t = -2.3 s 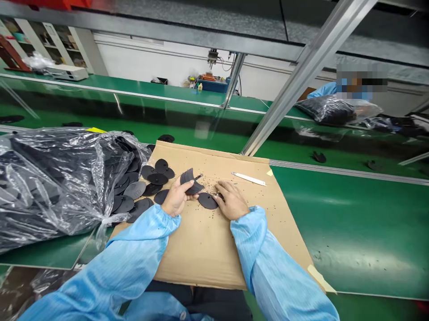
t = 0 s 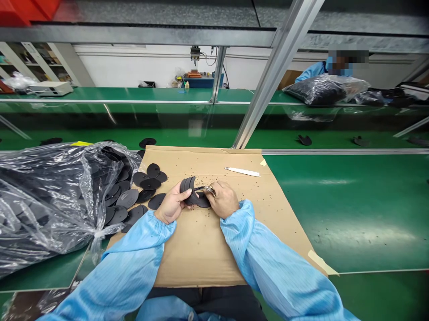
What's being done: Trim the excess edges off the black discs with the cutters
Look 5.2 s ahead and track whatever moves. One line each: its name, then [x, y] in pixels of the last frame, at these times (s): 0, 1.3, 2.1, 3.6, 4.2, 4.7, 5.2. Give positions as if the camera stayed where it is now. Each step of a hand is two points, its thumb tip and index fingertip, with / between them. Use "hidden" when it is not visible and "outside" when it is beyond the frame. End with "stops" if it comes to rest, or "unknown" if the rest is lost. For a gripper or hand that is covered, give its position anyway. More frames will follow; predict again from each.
cutters with cream handles: [210, 191] [216, 189] [212, 199] [195, 197] [195, 198] [202, 195] [203, 196]
black curved plastic part: [190, 191] [187, 187] [187, 182] [184, 194] [185, 194] [184, 194] [176, 189]
left hand: [194, 189]/[194, 183] [191, 188]/[188, 179] [191, 183]/[187, 177] [189, 179]/[190, 182] [190, 179]/[191, 183] [189, 179]/[190, 182] [179, 177]/[181, 179]
right hand: [206, 189]/[209, 192] [209, 186]/[211, 190] [205, 196]/[199, 190] [198, 197]/[194, 194] [200, 197]/[197, 197] [204, 194]/[202, 194] [199, 196]/[198, 196]

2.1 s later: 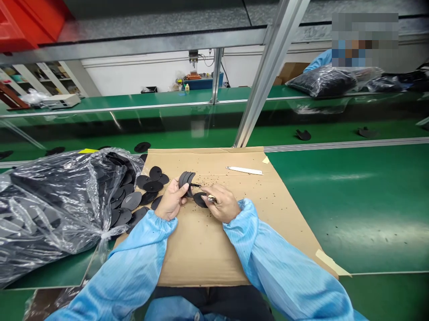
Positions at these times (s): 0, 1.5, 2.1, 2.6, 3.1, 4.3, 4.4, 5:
cutters with cream handles: [212, 199] [196, 198] [196, 199] [203, 196] [204, 197] [215, 196] [215, 195] [219, 187]
black curved plastic part: [187, 183] [184, 195] [185, 196] [184, 195] [176, 191] [188, 183] [190, 185] [191, 189]
black oval disc: [201, 200] [201, 200] [201, 200] [201, 200] [201, 200] [197, 189] stops
left hand: [190, 184]/[187, 179] [188, 180]/[190, 183] [189, 181]/[191, 184] [188, 180]/[190, 183] [179, 179]/[181, 180] [192, 187]/[191, 181] [195, 190]/[194, 182] [197, 193]/[197, 182]
right hand: [204, 197]/[199, 190] [198, 198]/[195, 195] [201, 197]/[198, 198] [204, 194]/[203, 195] [199, 196]/[199, 196] [206, 191]/[209, 193] [205, 191]/[208, 195] [202, 189]/[209, 190]

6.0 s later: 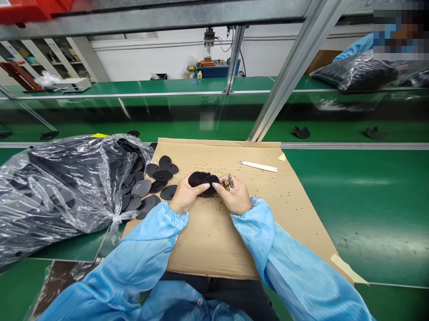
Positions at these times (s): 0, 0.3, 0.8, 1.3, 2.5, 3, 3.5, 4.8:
cutters with cream handles: [230, 183] [230, 183] [227, 184] [229, 185] [222, 194] [227, 186] [226, 188] [232, 182]
black curved plastic part: [200, 182] [201, 182] [202, 183] [205, 187] [204, 187] [200, 179] [202, 182] [207, 189]
left hand: [209, 185]/[206, 176] [209, 186]/[206, 175] [209, 185]/[209, 179] [211, 190]/[208, 184] [207, 183]/[207, 186] [205, 178]/[199, 173] [207, 183]/[205, 177] [208, 189]/[210, 189]
right hand: [214, 183]/[218, 185] [214, 184]/[218, 185] [212, 186]/[214, 183] [210, 191]/[213, 186] [213, 189]/[207, 188] [215, 183]/[212, 178] [215, 183]/[214, 179] [217, 183]/[215, 181]

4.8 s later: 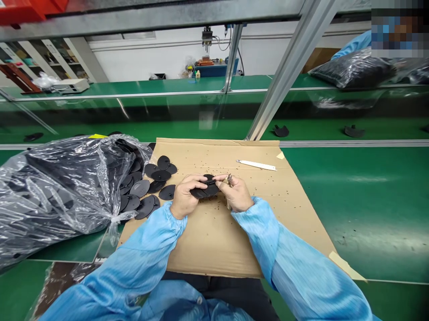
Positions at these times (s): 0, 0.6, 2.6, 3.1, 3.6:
cutters with cream handles: [230, 181] [240, 175] hidden hidden [222, 180]
black curved plastic part: [205, 188] [188, 184] hidden hidden hidden
left hand: [206, 189]/[208, 189] [187, 188]/[185, 181] unknown
right hand: [215, 182]/[214, 180] [229, 170]/[227, 171] unknown

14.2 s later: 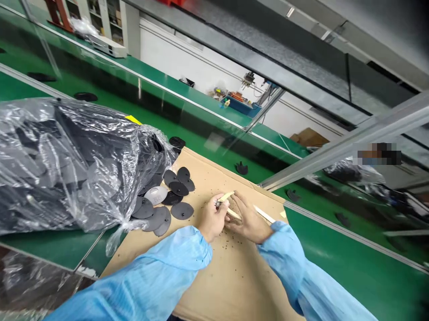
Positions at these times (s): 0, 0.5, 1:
cutters with cream handles: [225, 204] [242, 163] hidden
right hand: [228, 223]/[228, 197] [238, 170]/[243, 172] unknown

